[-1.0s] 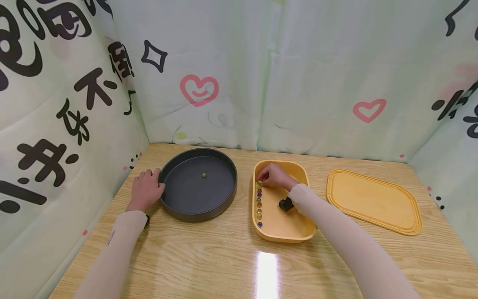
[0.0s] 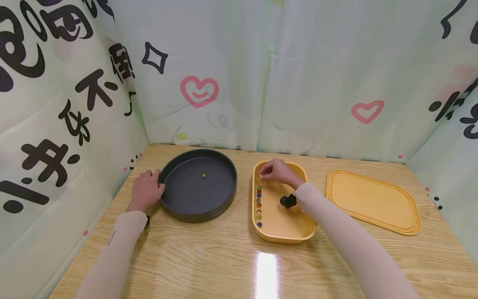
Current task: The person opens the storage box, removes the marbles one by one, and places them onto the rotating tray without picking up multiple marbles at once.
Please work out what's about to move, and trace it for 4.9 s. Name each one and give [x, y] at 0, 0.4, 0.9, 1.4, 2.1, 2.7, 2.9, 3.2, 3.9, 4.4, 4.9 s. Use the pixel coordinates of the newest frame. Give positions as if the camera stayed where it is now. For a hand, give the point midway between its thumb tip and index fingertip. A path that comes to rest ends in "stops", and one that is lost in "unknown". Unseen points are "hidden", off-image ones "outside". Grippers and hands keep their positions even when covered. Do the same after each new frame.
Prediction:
yellow-green glass marble: [261, 177] [262, 173] [257, 161] [237, 151] [212, 149] [191, 162] [186, 167] [186, 176] [191, 185] [192, 188] [193, 189]
right hand: [266, 177] [268, 173] [263, 163] [245, 154] [219, 150] [199, 163] [194, 168] [194, 176] [198, 184] [199, 187] [199, 182]

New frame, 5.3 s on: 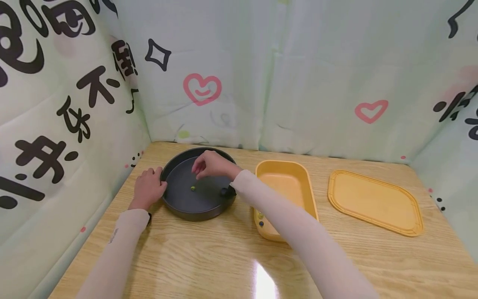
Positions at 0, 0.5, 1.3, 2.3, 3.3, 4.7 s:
teal glass marble: hidden hidden [262, 187] [262, 187] [261, 188] [260, 164]
right hand: [203, 176] [237, 168] [272, 171] [268, 186] [267, 187] [266, 165]

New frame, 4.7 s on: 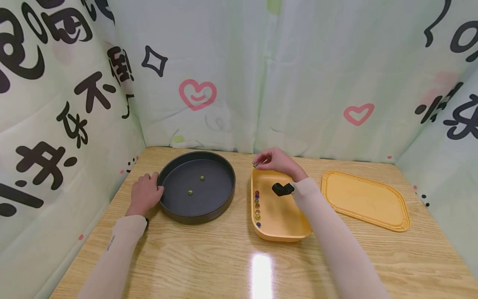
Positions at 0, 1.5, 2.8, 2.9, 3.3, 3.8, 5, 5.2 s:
teal glass marble: [255, 165] [204, 168] [195, 173] [195, 173] [194, 174] [178, 196] stops
right hand: [261, 166] [211, 167] [202, 177] [202, 177] [202, 178] [200, 167] [260, 168] [265, 168]

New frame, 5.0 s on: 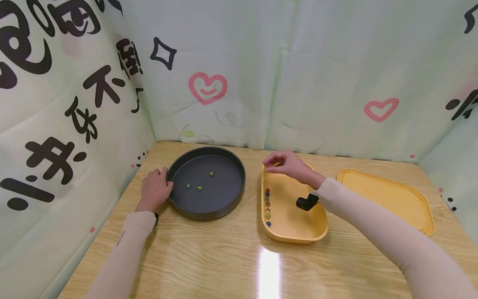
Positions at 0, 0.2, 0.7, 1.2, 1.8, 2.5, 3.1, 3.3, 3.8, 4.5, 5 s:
red glass marble: [267, 190] [267, 190] [267, 190] [267, 190] [267, 190] [267, 190] [267, 190] [268, 190] [269, 182] [268, 164] [246, 151]
right hand: [271, 167] [276, 167] [277, 180] [276, 185] [273, 188] [272, 190] [272, 190] [272, 189] [274, 181] [273, 165] [252, 152]

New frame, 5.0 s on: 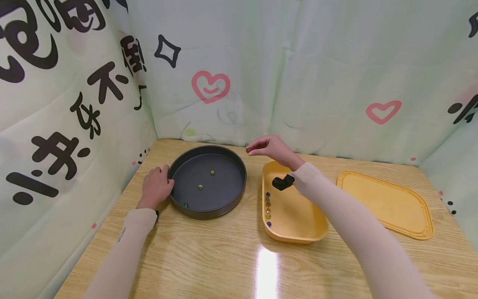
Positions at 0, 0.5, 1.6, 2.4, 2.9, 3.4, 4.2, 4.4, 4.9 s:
red glass marble: [248, 150] [224, 149] [200, 162] [203, 167] [197, 179] stops
right hand: [254, 152] [230, 149] [209, 166] [210, 173] [209, 161] [224, 156] [274, 175] [275, 183] [274, 192]

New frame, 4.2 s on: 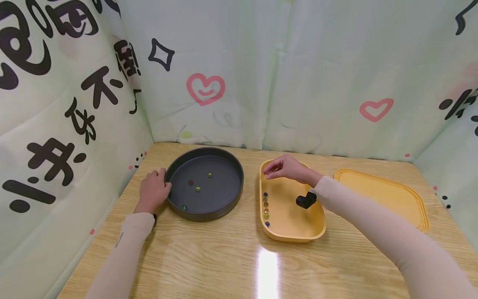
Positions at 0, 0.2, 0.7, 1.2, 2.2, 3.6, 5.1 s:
blue glass marble: [265, 194] [265, 194] [265, 194] [266, 194] [270, 177] [213, 149] [198, 174]
right hand: [271, 175] [272, 182] [271, 191] [271, 195] [275, 178] [220, 150] [205, 174]

